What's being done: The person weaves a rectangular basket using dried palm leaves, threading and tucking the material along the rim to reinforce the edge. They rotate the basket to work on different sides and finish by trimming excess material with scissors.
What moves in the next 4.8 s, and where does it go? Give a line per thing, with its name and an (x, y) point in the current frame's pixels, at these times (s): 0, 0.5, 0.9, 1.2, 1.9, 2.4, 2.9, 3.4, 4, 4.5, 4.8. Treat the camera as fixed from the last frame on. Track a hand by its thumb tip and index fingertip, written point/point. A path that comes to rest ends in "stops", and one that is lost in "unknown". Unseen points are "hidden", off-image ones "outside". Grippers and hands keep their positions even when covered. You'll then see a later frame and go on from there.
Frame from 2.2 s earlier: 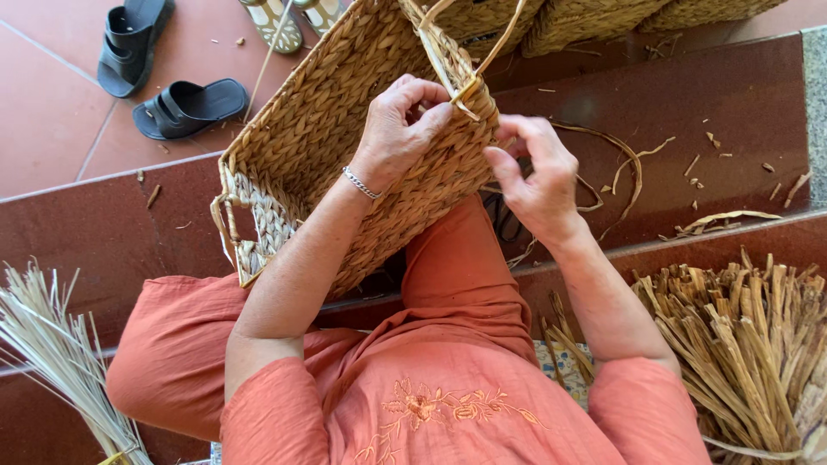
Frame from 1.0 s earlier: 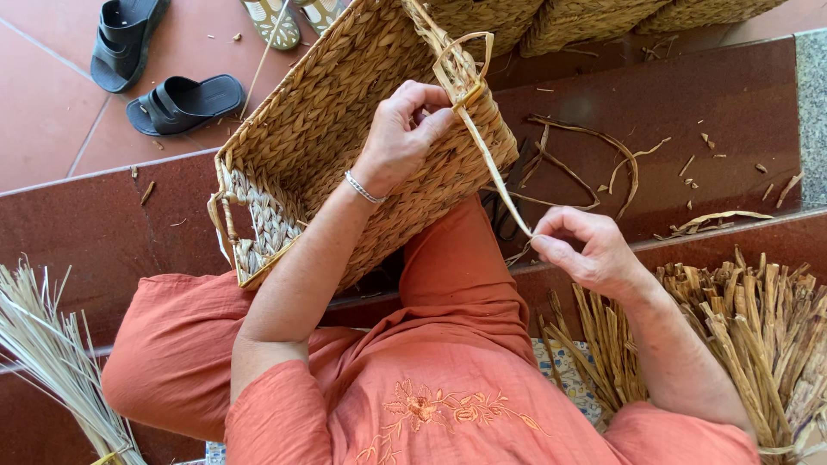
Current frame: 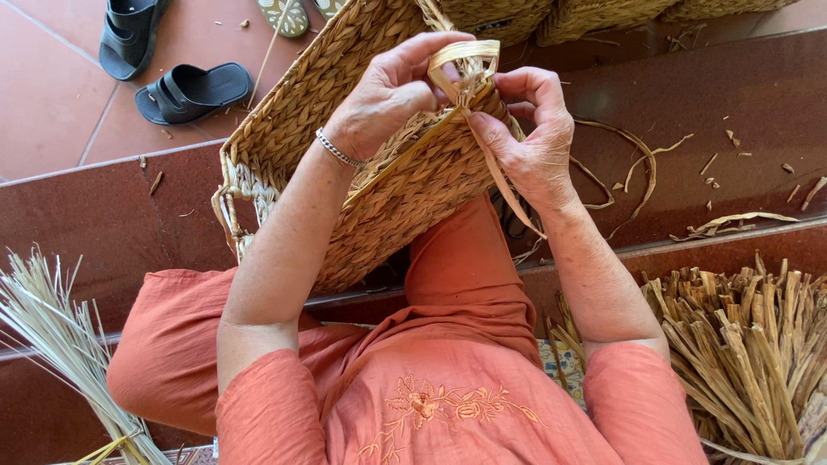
dried palm leaf weaving strands: (468, 114) (469, 114) (462, 109) (456, 103) (457, 99) (458, 98) (461, 108) (464, 116) (466, 123) stops
left hand: (431, 103)/(465, 44) (461, 99)/(462, 89) (444, 46)/(436, 39) (410, 87)/(413, 59) (350, 111)/(372, 71) (401, 62)/(418, 39) (439, 72)/(453, 65) (456, 100)/(472, 98) (469, 118)/(471, 115) (468, 123)/(465, 119) (467, 105)/(470, 111)
right hand: (472, 114)/(501, 83) (477, 112)/(497, 81) (474, 113)/(491, 82) (476, 110)/(492, 80) (481, 106)/(494, 80) (480, 104)/(495, 88) (479, 113)/(496, 93) (482, 120)/(496, 104) (485, 121)/(498, 107) (485, 122)/(504, 101) (480, 117)/(489, 108)

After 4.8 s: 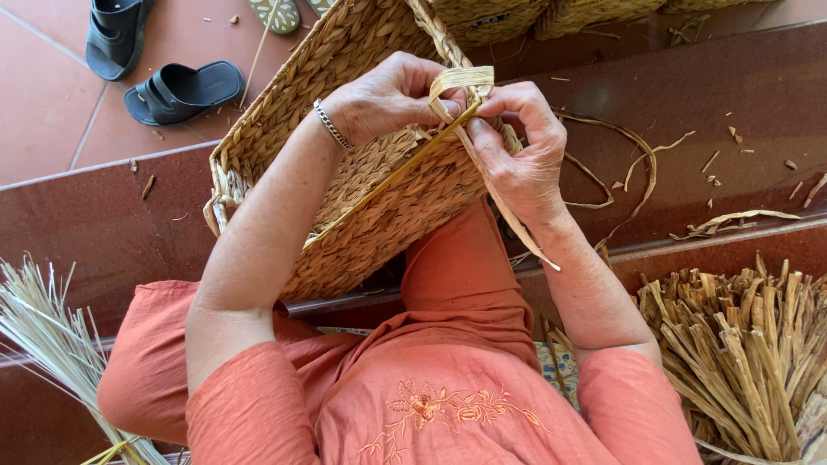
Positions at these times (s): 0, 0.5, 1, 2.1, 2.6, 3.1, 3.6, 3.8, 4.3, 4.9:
rectangular woven basket: (362, 147) (359, 141) (357, 137) (359, 137) (362, 136) (365, 135) (361, 136) (357, 130) (351, 136) (330, 130)
dried palm leaf weaving strands: (459, 127) (461, 128) (464, 120) (483, 143) (517, 177) (511, 188) (464, 213) (416, 181) (389, 51) (395, 58)
left hand: (462, 105)/(465, 111) (460, 102)/(476, 99) (438, 70)/(451, 54) (466, 106)/(458, 86) (463, 106)/(464, 93) (466, 117)/(473, 59) (474, 73)/(468, 68) (446, 51)/(452, 71) (362, 190)/(350, 147) (378, 232)/(360, 215)
right hand: (475, 118)/(484, 109) (468, 122)/(478, 110) (499, 131)/(502, 134) (486, 167)/(475, 193) (543, 252)/(536, 272) (521, 208)/(502, 205) (541, 172)/(526, 163) (475, 124)/(488, 77) (471, 88)/(481, 67) (433, 63)/(433, 22)

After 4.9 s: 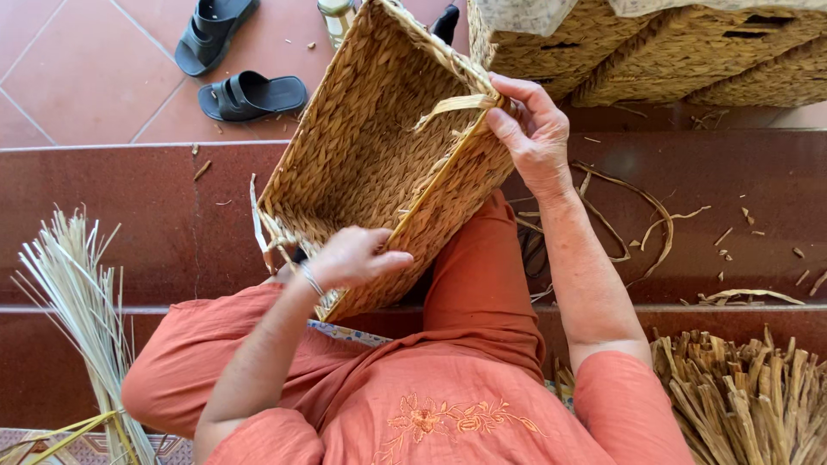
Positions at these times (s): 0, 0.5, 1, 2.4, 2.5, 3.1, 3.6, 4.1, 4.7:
rectangular woven basket: (385, 155) (393, 162) stops
dried palm leaf weaving strands: (455, 105) (452, 120) (403, 101) (442, 88) (448, 90) (444, 90) (469, 76) (458, 84) (453, 96)
left hand: (404, 256)/(390, 237) (416, 115)/(429, 104) (306, 76)/(305, 80) (465, 119)/(467, 103) (469, 122)/(472, 106) (469, 121)/(473, 105) (490, 127)/(475, 112) (483, 127)/(477, 109) (471, 126)/(477, 108)
right hand: (487, 114)/(493, 82) (500, 126)/(504, 98) (493, 120)/(497, 91) (490, 135)/(499, 99) (493, 136)/(500, 102) (496, 128)/(520, 99) (495, 128)/(521, 118) (496, 133)/(512, 124) (485, 132)/(503, 128)

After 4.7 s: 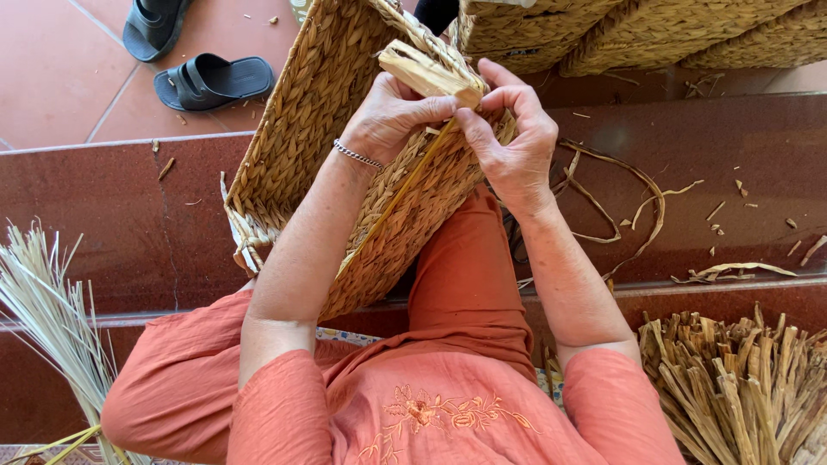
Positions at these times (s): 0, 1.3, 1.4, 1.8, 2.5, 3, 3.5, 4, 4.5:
dried palm leaf weaving strands: (426, 72) (476, 107) (480, 115) (466, 135) (390, 65) (386, 57) (411, 51) (393, 56) (411, 81)
left hand: (448, 105)/(454, 83) (451, 112)/(445, 107) (457, 112)/(448, 110) (464, 134)/(469, 92) (456, 111)/(456, 80) (451, 97)/(458, 67) outside (319, 4)/(307, 7) (435, 96)/(439, 84)
right hand: (463, 111)/(482, 106) (479, 125)/(493, 125) (480, 137)/(497, 145) (457, 169)/(475, 160) (476, 111)/(487, 55) (470, 102)/(486, 55) (473, 116)/(488, 60) stops

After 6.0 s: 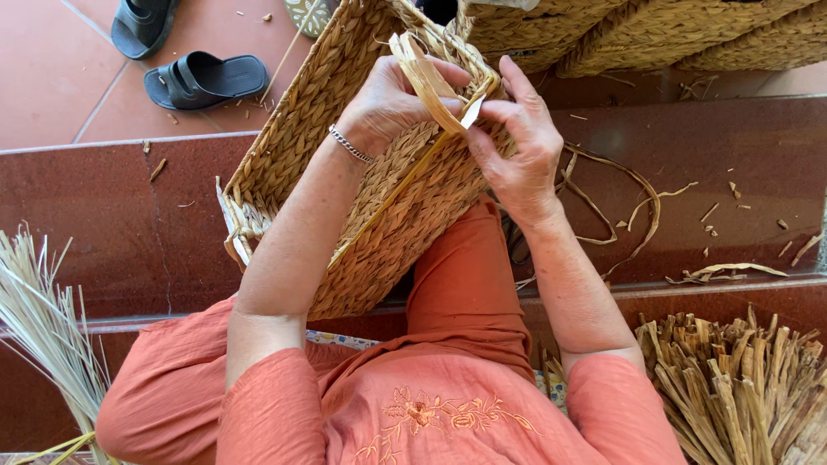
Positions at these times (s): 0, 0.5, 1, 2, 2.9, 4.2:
dried palm leaf weaving strands: (429, 84) (473, 128) (504, 191) (476, 217) (388, 65) (403, 98)
left hand: (460, 106)/(464, 78) (468, 100)/(470, 96) (468, 104)/(475, 99) (453, 147)/(462, 106) (355, 35)/outside (418, 91)/(411, 86)
right hand: (467, 124)/(479, 108) (505, 174)/(510, 173) (555, 266)/(555, 266) (460, 177)/(468, 188) (469, 114)/(494, 67) (464, 140)/(500, 74)

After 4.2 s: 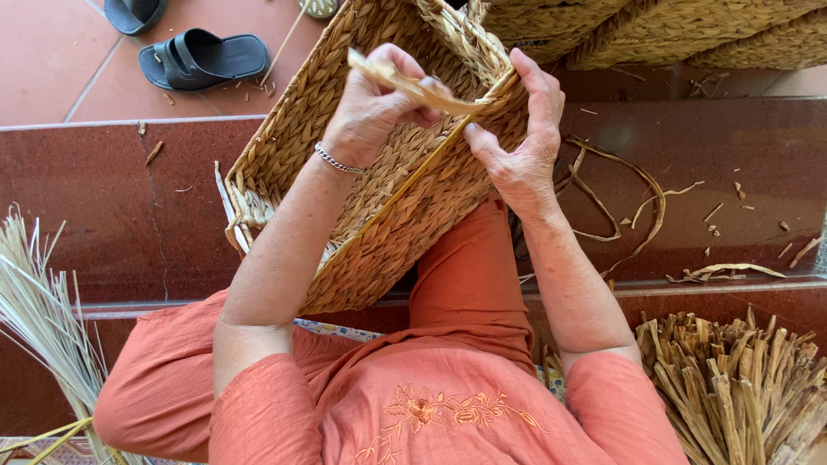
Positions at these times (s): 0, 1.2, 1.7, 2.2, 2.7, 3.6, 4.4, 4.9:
dried palm leaf weaving strands: (411, 85) (454, 50) (432, 83) (456, 108) (503, 177) (483, 205) (490, 213) (403, 52)
left hand: (428, 78)/(420, 73) (467, 116)/(457, 108) (454, 120)/(456, 106) (453, 104)/(458, 93) (462, 107)/(461, 99) (454, 131)/(469, 89) (462, 139)/(474, 100) (435, 78)/(439, 85)
right hand: (473, 131)/(514, 64) (478, 125)/(513, 61) (463, 142)/(484, 124) (495, 142)/(503, 152) (553, 226)/(559, 231) (465, 154)/(463, 171) (488, 177)/(480, 201) (464, 110)/(489, 55)

